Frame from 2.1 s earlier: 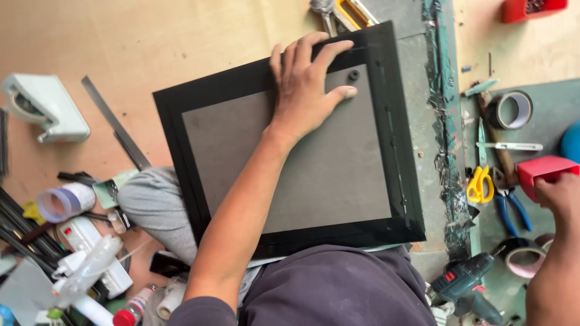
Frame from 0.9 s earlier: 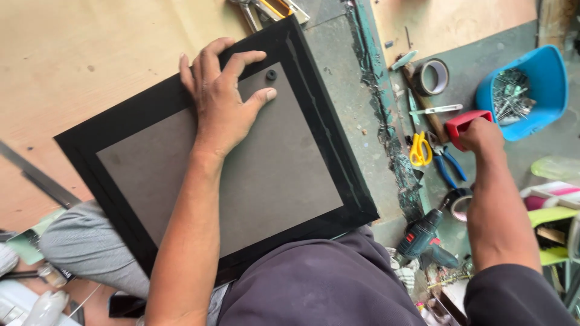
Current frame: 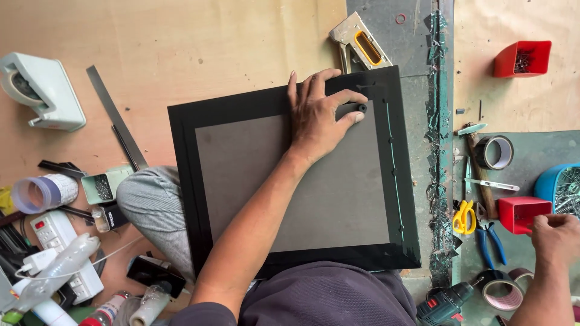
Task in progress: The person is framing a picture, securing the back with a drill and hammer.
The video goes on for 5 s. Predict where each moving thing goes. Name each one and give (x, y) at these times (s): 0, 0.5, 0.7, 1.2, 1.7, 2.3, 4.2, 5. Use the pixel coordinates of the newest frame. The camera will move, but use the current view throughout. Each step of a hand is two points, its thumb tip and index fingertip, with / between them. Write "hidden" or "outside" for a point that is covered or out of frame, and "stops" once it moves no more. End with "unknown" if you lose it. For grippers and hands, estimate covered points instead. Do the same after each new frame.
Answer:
black picture frame with grey backing: (292, 179) (285, 182) (283, 182) (278, 181) stops
cordless drill: (446, 303) (446, 303) (446, 303) (446, 303) (446, 303) (446, 303) (509, 100) (495, 82)
small black rubber foot: (361, 108) (363, 102) (363, 102) (367, 102) (368, 102) (364, 102) (373, 104) (372, 106)
left hand: (361, 117)/(363, 102) (365, 113)/(362, 100) (363, 112)/(361, 99) (364, 112)/(360, 97) (363, 110)/(364, 96) (365, 110)/(361, 97) stops
right hand: (539, 217)/(541, 223) (469, 134)/(470, 127) (402, 111)/(407, 112) (381, 99)/(378, 98) (370, 100)/(373, 100) (369, 102)/(375, 101) (522, 134)/(522, 118) (518, 122)/(497, 103)

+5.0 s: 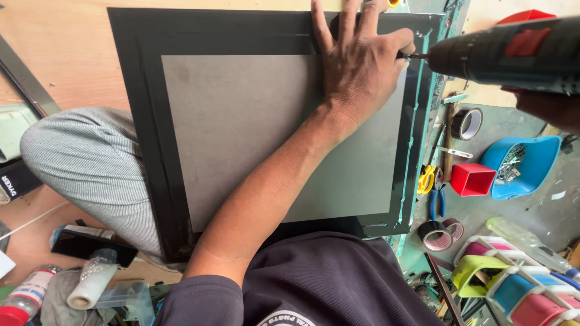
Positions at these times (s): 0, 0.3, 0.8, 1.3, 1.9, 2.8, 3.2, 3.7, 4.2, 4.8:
black picture frame with grey backing: (285, 136) (284, 136) (285, 134) (294, 136) (333, 133) (342, 148) (342, 148) (343, 155) (326, 145) (325, 147)
cordless drill: (517, 54) (509, 53) (503, 57) (455, 147) (422, 210) (444, 214) (471, 225) (420, 222) (410, 216) (409, 227)
small black rubber foot: (403, 56) (399, 58) (396, 59) (398, 61) (374, 48) stops
left hand: (404, 60)/(404, 53) (403, 62)/(404, 52) (401, 62)/(405, 52) (407, 67)/(412, 55) (429, 67)/(434, 3) (485, 143)/(493, 118) (508, 175)/(504, 181) (414, 250)/(450, 210) (450, 264)/(477, 194) (369, 70)/(358, 14)
right hand: (515, 101)/(504, 78) (507, 99)/(496, 72) (497, 96)/(488, 70) unknown

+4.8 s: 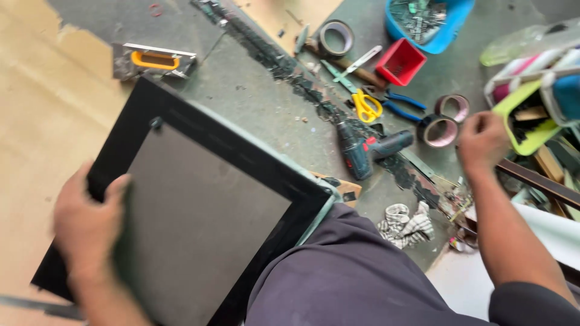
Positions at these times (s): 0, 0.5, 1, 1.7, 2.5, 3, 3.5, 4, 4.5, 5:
black picture frame with grey backing: (186, 226) (107, 252) (128, 244) (102, 253) (97, 259) (99, 263) (102, 249) (102, 250) (102, 247) (110, 247)
left hand: (126, 177)/(78, 171) (12, 255)/(12, 263) (145, 188)/(93, 172) (199, 168)/(147, 136) (200, 176)/(159, 148) (196, 177)/(158, 153) (177, 160)/(153, 144) (170, 156)/(157, 150) (172, 152)/(155, 148) (177, 154)/(163, 148)
right hand: (472, 120)/(476, 122) (498, 112)/(503, 114) unknown

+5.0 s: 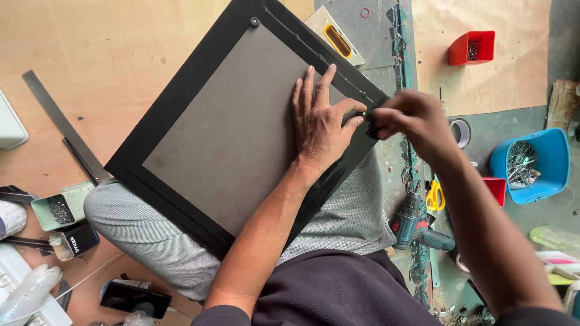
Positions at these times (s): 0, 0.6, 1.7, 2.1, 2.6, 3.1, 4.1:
black picture frame with grey backing: (254, 129) (253, 128) (240, 130) (242, 130) (241, 130) (241, 131) (247, 127)
cordless drill: (411, 223) (412, 219) (459, 115) (447, 108) (430, 111) (430, 114) (435, 118)
right hand: (381, 117)/(384, 119) (425, 237)/(430, 208) (451, 145)/(448, 125) (453, 142)/(446, 123) (447, 138)/(437, 117) (447, 139)/(440, 117) (447, 142)/(454, 118)

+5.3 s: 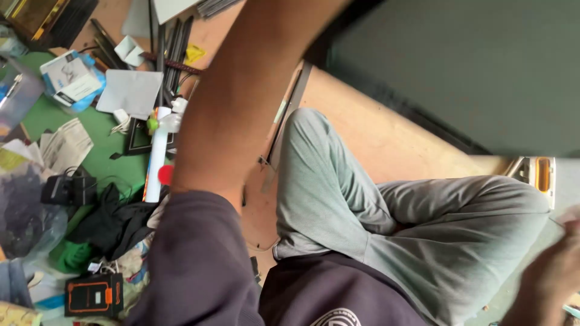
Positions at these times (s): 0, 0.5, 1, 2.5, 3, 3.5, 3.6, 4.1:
black picture frame with grey backing: hidden hidden (466, 213) (460, 172) stops
mint green container of nails: (257, 83) (257, 83) (275, 81) (472, 76) (487, 101) (502, 127) (530, 168) outside

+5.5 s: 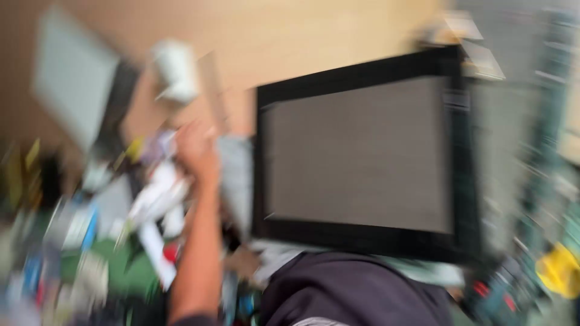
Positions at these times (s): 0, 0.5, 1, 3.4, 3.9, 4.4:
black picture frame with grey backing: (358, 154) (406, 171) (441, 183) hidden hidden hidden
purple and white plastic cup: (161, 145) (161, 145) (167, 135) hidden hidden hidden
long steel ruler: (214, 91) (214, 91) (214, 91) (214, 91) (224, 139) (243, 112)
left hand: (206, 132)/(194, 126) (180, 210)/(179, 210) (199, 133)/(174, 120) (282, 217)/(263, 202) (219, 236)/(215, 236) (235, 197)/(234, 201)

